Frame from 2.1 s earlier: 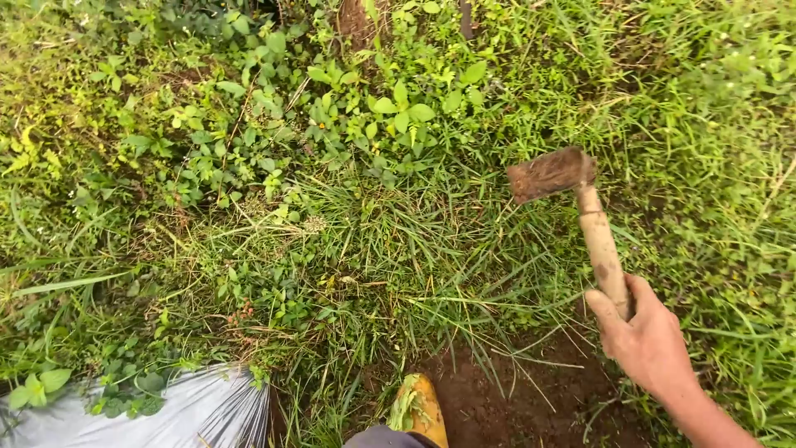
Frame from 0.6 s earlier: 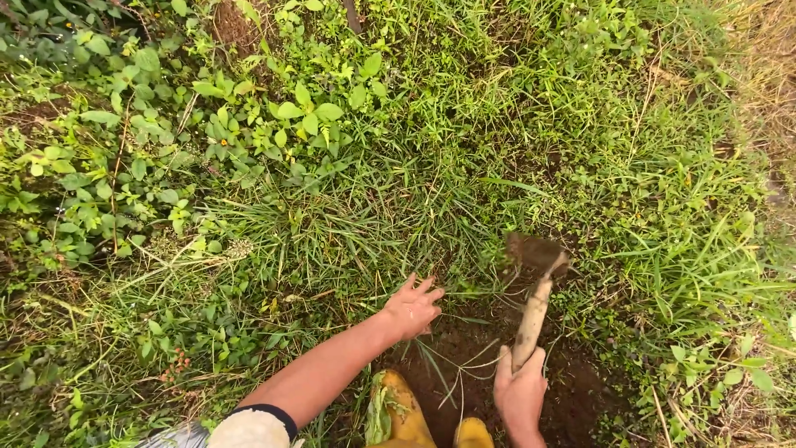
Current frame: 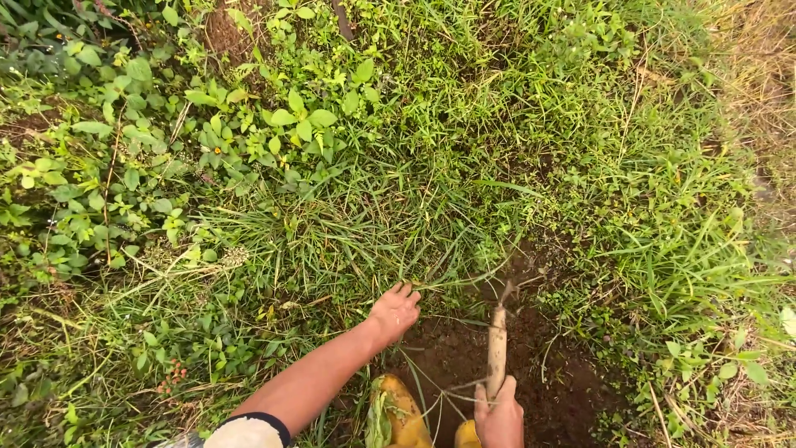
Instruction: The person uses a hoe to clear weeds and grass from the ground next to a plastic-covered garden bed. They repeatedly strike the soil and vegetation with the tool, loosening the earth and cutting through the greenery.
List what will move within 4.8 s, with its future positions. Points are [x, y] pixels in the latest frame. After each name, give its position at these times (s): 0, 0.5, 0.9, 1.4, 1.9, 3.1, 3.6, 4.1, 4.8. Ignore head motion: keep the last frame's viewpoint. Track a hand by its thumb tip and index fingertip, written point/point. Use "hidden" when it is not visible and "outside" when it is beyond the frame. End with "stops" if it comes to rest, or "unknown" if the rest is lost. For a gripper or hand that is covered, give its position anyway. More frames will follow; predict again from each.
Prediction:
short wooden-handled hoe: [498, 331] [519, 303] [503, 295] [516, 267] [484, 336] [486, 356] [534, 317] [483, 352] [479, 337]
left hand: [392, 318]/[422, 308] [384, 311]/[416, 298] [383, 311]/[415, 299] [390, 306]/[423, 296] [421, 318]/[467, 309] [402, 311]/[427, 301] [394, 307]/[421, 294] [399, 312]/[419, 296] [392, 309]/[414, 292]
right hand: [482, 386]/[499, 393] [497, 345]/[508, 351] [486, 342]/[496, 344] [491, 320]/[502, 321] [466, 379]/[479, 379] [452, 391]/[459, 401] [490, 361]/[500, 370] [454, 399]/[464, 406] [458, 380]/[467, 384]

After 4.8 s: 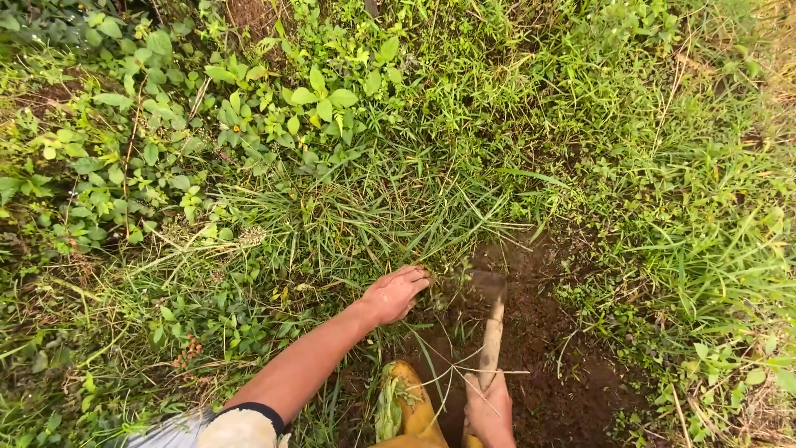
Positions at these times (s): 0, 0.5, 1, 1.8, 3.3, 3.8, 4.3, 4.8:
short wooden-handled hoe: [494, 329] [488, 293] [512, 245] [552, 223] [493, 261] [460, 331] [511, 296] [463, 362]
left hand: [406, 297]/[429, 281] [403, 291]/[422, 268] [406, 288]/[416, 267] [404, 291]/[411, 270] [402, 295]/[412, 272] [403, 295]/[414, 270] [403, 311]/[411, 287] [435, 355]/[453, 320]
right hand: [471, 370]/[480, 375] [469, 333]/[476, 336] [487, 287]/[497, 291] [493, 264]/[508, 269] [470, 304]/[478, 310] [453, 396]/[467, 395] [480, 344]/[490, 350] [449, 409]/[459, 410]

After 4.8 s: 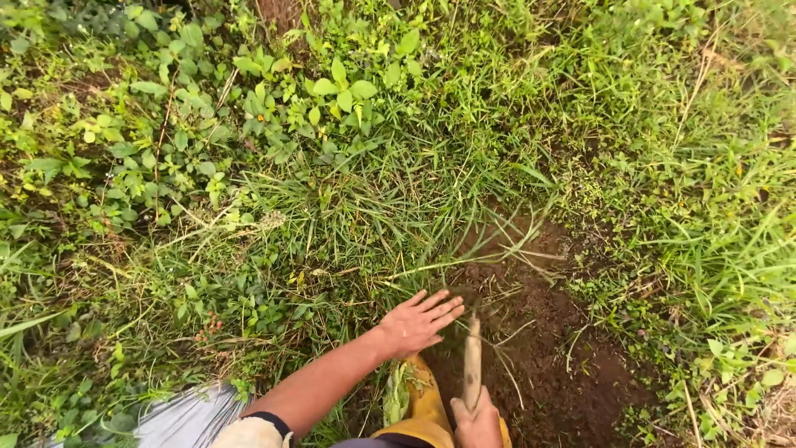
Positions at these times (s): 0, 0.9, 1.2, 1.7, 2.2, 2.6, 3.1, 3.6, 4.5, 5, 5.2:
short wooden-handled hoe: [473, 348] [517, 301] [522, 295] [527, 325] [488, 362] [536, 339] [548, 361] [561, 356] [506, 308] [500, 291] [492, 299]
left hand: [445, 338]/[464, 305] [444, 339]/[445, 316] [445, 338]/[442, 320] [446, 339]/[443, 316] [444, 342]/[470, 322] [447, 351]/[463, 333] [488, 315]/[482, 277] [475, 360]/[489, 341] [435, 346]/[441, 338] [437, 348]/[444, 341] [442, 348]/[447, 339]
right hand: [457, 393]/[466, 395] [503, 354]/[509, 354] [498, 351]/[506, 352] [506, 378]/[516, 383] [477, 416]/[484, 413] [508, 394]/[519, 400] [523, 414]/[534, 425] [528, 406]/[542, 418] [490, 352]/[498, 355] [486, 338]/[497, 331] [484, 351]/[490, 350]

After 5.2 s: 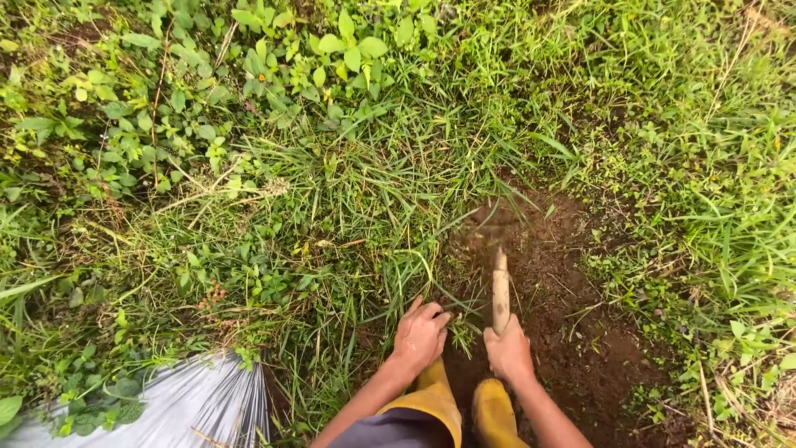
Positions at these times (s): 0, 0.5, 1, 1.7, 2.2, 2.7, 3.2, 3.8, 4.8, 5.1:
short wooden-handled hoe: [500, 276] [500, 335] [541, 291] [509, 324] [441, 327] [501, 299] [478, 252] [469, 242] [474, 297] [484, 261]
left hand: [446, 324]/[452, 315] [458, 319]/[482, 288] [459, 333]/[468, 315] [450, 350]/[472, 321] [396, 325]/[419, 304] [399, 340]/[410, 303] [401, 345]/[415, 307] [444, 312]/[447, 293] [440, 306]/[433, 277] [432, 314]/[427, 283]
right hand: [490, 329]/[496, 328] [485, 393]/[488, 389] [506, 342]/[514, 344] [497, 380]/[504, 382] [440, 387]/[446, 375] [478, 351]/[485, 349] [460, 301]/[467, 298] [458, 289]/[463, 286] [461, 346]/[468, 347] [466, 314]/[474, 308]

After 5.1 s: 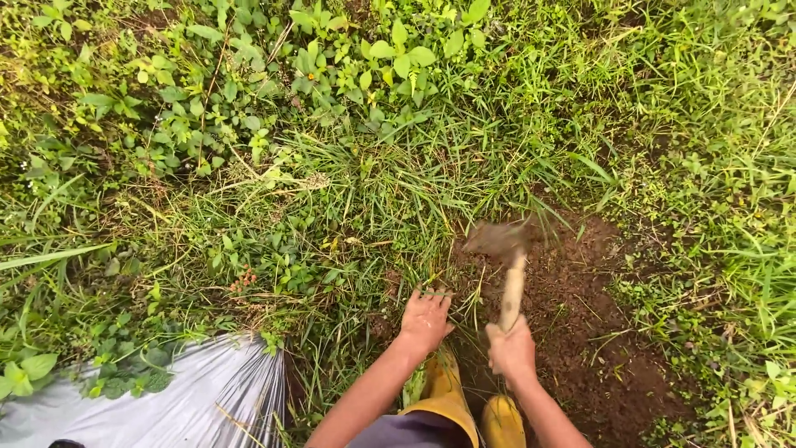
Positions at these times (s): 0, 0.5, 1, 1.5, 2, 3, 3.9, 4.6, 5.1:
short wooden-handled hoe: [515, 276] [503, 277] [487, 291] [483, 292] [484, 334] [467, 280] [467, 258] [440, 297] [445, 308]
left hand: [454, 324]/[451, 293] [453, 326]/[451, 292] [450, 328]/[448, 294] [449, 328]/[448, 296] [443, 324]/[446, 297] [430, 329]/[440, 317] [432, 330]/[431, 320] [439, 364]/[433, 357] [434, 365]/[425, 345]
right hand: [492, 327]/[500, 321] [479, 324]/[487, 318] [476, 330]/[480, 325] [471, 343]/[478, 343] [473, 388]/[484, 386] [465, 330]/[468, 324] [456, 314]/[464, 314] [463, 349]/[461, 348] [455, 356]/[456, 352]

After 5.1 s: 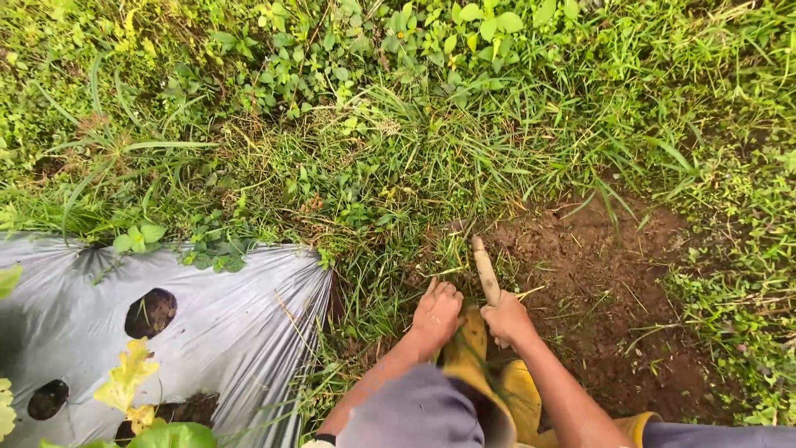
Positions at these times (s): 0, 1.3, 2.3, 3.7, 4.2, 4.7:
short wooden-handled hoe: [484, 265] [492, 288] [583, 251] [547, 258] [508, 268] [498, 274]
left hand: [462, 320]/[457, 301] [443, 303]/[471, 268] [449, 312]/[478, 288] [446, 327]/[452, 320] [436, 334]/[450, 318] [436, 342]/[450, 315]
right hand: [484, 311]/[486, 309] [494, 338]/[494, 328] [538, 302]/[551, 300] [521, 316]/[532, 315] [503, 318]/[512, 313] [502, 323]/[506, 316]

